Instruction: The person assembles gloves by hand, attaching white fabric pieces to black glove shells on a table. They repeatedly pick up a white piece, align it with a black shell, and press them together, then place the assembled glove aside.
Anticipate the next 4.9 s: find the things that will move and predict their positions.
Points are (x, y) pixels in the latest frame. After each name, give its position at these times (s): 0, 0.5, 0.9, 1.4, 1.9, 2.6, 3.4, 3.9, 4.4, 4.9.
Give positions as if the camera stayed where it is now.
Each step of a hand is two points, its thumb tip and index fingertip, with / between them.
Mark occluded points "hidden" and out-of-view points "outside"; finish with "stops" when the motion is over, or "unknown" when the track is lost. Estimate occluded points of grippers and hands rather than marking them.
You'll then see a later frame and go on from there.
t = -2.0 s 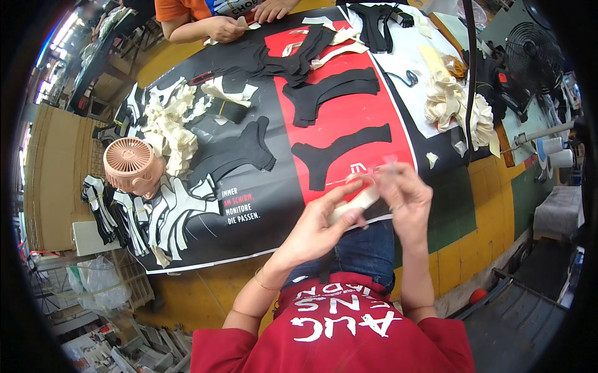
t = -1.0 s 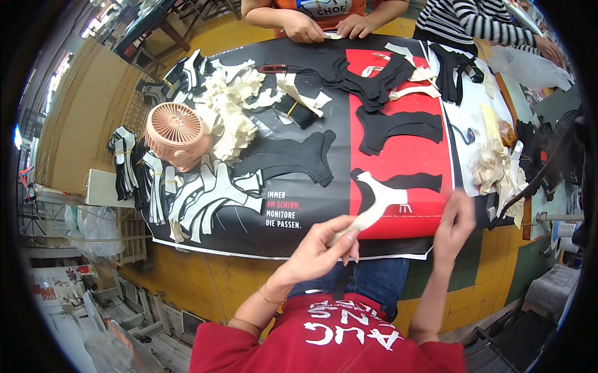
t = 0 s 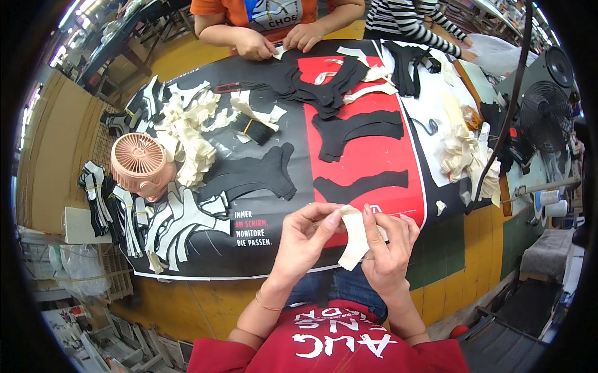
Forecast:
white Y-shaped fabric piece: (355, 235) (353, 245) (352, 246) (353, 252) (364, 249) (432, 282) (364, 227) (351, 197) (341, 198) (343, 197)
cream-white Y-shaped fabric piece: (355, 235) (353, 245) (353, 247) (356, 254) (352, 249) (207, 194) (195, 175) stops
left hand: (336, 214)/(345, 208) (337, 240)/(345, 237) (338, 245)/(349, 239) (342, 253)/(353, 245) (329, 239)/(342, 238) (173, 187)/(182, 182) (355, 242)/(348, 202) (334, 251)/(328, 222) stops
right hand: (369, 236)/(364, 208) (363, 249)/(375, 235) (356, 245)/(363, 236) (354, 254)/(364, 245) (357, 268)/(355, 266) (454, 264)/(460, 250) (364, 241)/(355, 224) (348, 203)/(349, 197) (338, 200)/(337, 193) (338, 201)/(339, 192)

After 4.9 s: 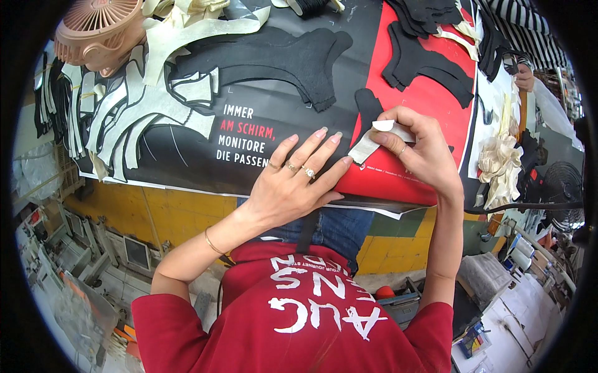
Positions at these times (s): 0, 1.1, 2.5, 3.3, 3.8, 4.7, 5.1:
white Y-shaped fabric piece: (381, 135) (380, 128) (371, 129) (378, 124) (375, 121) (377, 128) (390, 158)
black Y-shaped glove shell: (372, 116) (372, 116) (372, 116) (372, 116) (372, 116) (382, 129) (395, 160)
left hand: (336, 196)/(344, 159) (346, 200)/(354, 152) (347, 157)/(378, 132) (386, 197)/(405, 143) (391, 200)/(403, 142) (376, 147)/(368, 96) (373, 171)/(380, 127)
right hand: (375, 138)/(379, 126) (375, 132)/(391, 97) (406, 139)/(426, 124) (434, 156)/(447, 150) (429, 153)/(447, 149) (420, 171)/(430, 157) (402, 148)/(412, 138)

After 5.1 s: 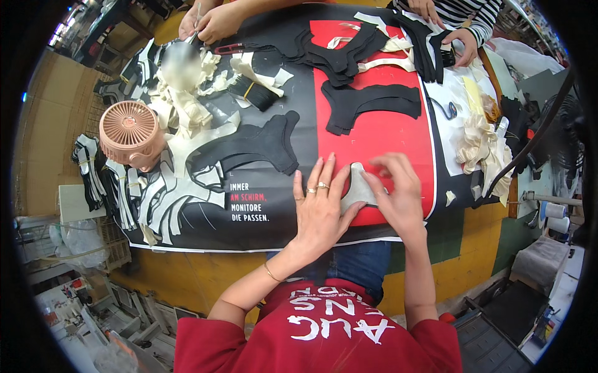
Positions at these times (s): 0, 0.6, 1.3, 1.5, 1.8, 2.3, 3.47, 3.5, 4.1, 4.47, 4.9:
white Y-shaped fabric piece: (364, 189) (374, 194) (380, 199) (380, 201) (380, 196) (380, 193) (388, 194) (388, 193) (387, 185) stops
black Y-shaped glove shell: (364, 189) (368, 192) (375, 197) (375, 199) (375, 191) (376, 187) (379, 177) (380, 177) stops
left hand: (358, 205)/(347, 168) (363, 204)/(351, 170) (356, 195)/(359, 161) (359, 191)/(362, 163) (353, 180)/(356, 159) (357, 168)/(352, 165) (367, 193)/(366, 138) (367, 194)/(366, 138) (369, 194)/(360, 132) (370, 193)/(359, 131) (370, 195)/(359, 173)
right hand: (370, 177)/(376, 166) (368, 167)/(373, 162) (369, 175)/(373, 170) (371, 182)/(374, 176) (373, 171)/(377, 168) (371, 176)/(378, 171) (387, 191)/(386, 183) (389, 193)/(388, 185) (376, 167)/(376, 158) (372, 165)/(380, 149) (370, 161)/(375, 152)

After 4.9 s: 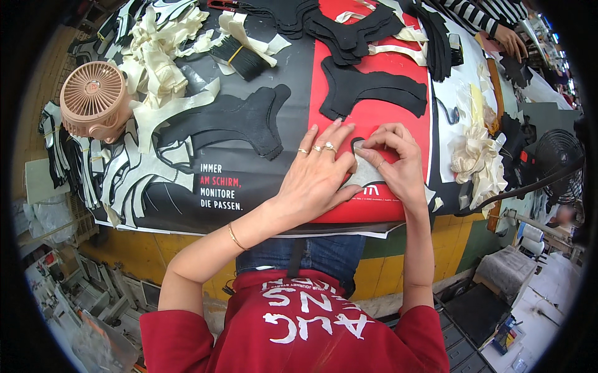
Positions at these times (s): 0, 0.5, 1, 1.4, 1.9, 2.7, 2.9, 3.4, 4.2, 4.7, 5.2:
white Y-shaped fabric piece: (368, 172) (370, 161) (378, 152) (374, 160) (173, 187) (107, 162) stops
black Y-shaped glove shell: (368, 172) (370, 161) (378, 152) (374, 160) (173, 187) (107, 162) stops
black Y-shaped glove shell: (360, 86) (360, 86) (360, 86) (360, 86) (360, 86) (360, 86) (360, 86) (360, 86) (355, 82) (361, 86) (366, 126)
left hand: (357, 189)/(349, 164) (357, 186)/(348, 164) (367, 176)/(357, 151) (359, 192)/(360, 145) (144, 202)/(131, 183) (90, 178)/(70, 179) (159, 175)/(129, 160) (251, 165)/(243, 147) (249, 168)/(241, 155) (256, 177)/(249, 164) (255, 177)/(247, 160)
right hand: (362, 153)/(368, 144) (370, 126)/(374, 122) (388, 142)/(398, 143) (376, 163)/(392, 169) (289, 193)/(295, 175) (308, 177)/(312, 176) (303, 183)/(308, 182) (291, 185)/(302, 185) (344, 89)/(362, 65) (355, 102)/(360, 92) (368, 135)/(361, 115)

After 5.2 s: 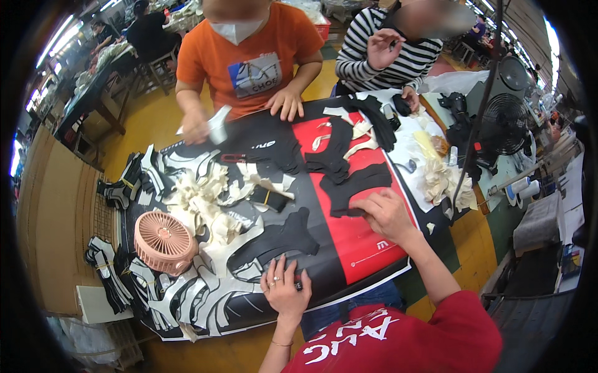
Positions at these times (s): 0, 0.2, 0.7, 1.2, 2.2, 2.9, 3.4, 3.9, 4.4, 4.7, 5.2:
black Y-shaped glove shell: (360, 211) (378, 239) (355, 237) stops
bundle of small cream fabric pieces: hidden hidden hidden hidden hidden (103, 241) (374, 184) (426, 126) (424, 121) (431, 123) (431, 123)
left hand: (303, 272)/(294, 263) (305, 271)/(296, 262) (307, 264)/(293, 257) (129, 277)/(123, 267) (146, 277)/(141, 261) (110, 238)/(101, 239) (369, 190)/(357, 193) (425, 134)/(416, 125) (422, 126)/(415, 119) (411, 149)/(408, 143) (358, 268)/(346, 243)
right hand: (364, 214)/(354, 205) (376, 244)/(375, 236) (352, 228)/(351, 217) (355, 225)/(356, 219) (356, 226)/(356, 221) (354, 227)/(355, 222) (343, 231)/(348, 228) (337, 233)/(337, 228) (340, 233)/(340, 229) (348, 226)/(349, 226) (375, 233)/(375, 229)

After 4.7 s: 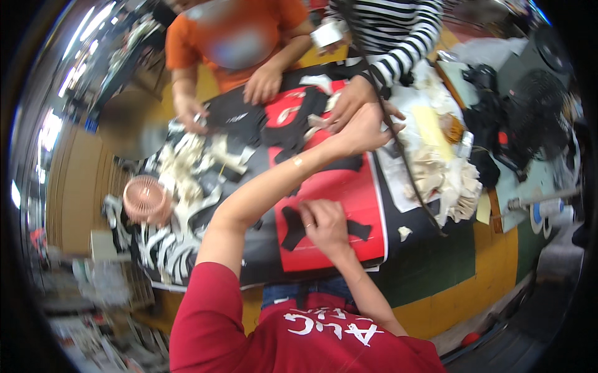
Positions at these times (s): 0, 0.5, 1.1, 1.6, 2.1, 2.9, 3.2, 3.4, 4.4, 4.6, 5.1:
cream-white Y-shaped fabric piece: (191, 212) (191, 212) (191, 212) (191, 212) (191, 212) (191, 212) (191, 212) (191, 212) (191, 212) (198, 210) (231, 248)
left hand: (398, 128)/(398, 119) (312, 254)/(302, 225) (313, 252)/(303, 226) (310, 251)/(301, 227) (315, 251)/(315, 231) (423, 197)/(429, 185) (435, 179)/(433, 172) (443, 174)/(442, 165) (192, 208)/(184, 204) (191, 210)/(184, 208) (235, 254)/(228, 257)
right hand: (300, 208)/(304, 208) (332, 222)/(332, 217) (363, 195)/(364, 190) (314, 168)/(316, 160) (457, 195)/(456, 192) (444, 184)/(450, 177) (446, 183)/(447, 177) (447, 176)/(451, 173) (489, 202)/(491, 194) (442, 211)/(445, 201) (292, 258)/(282, 244)

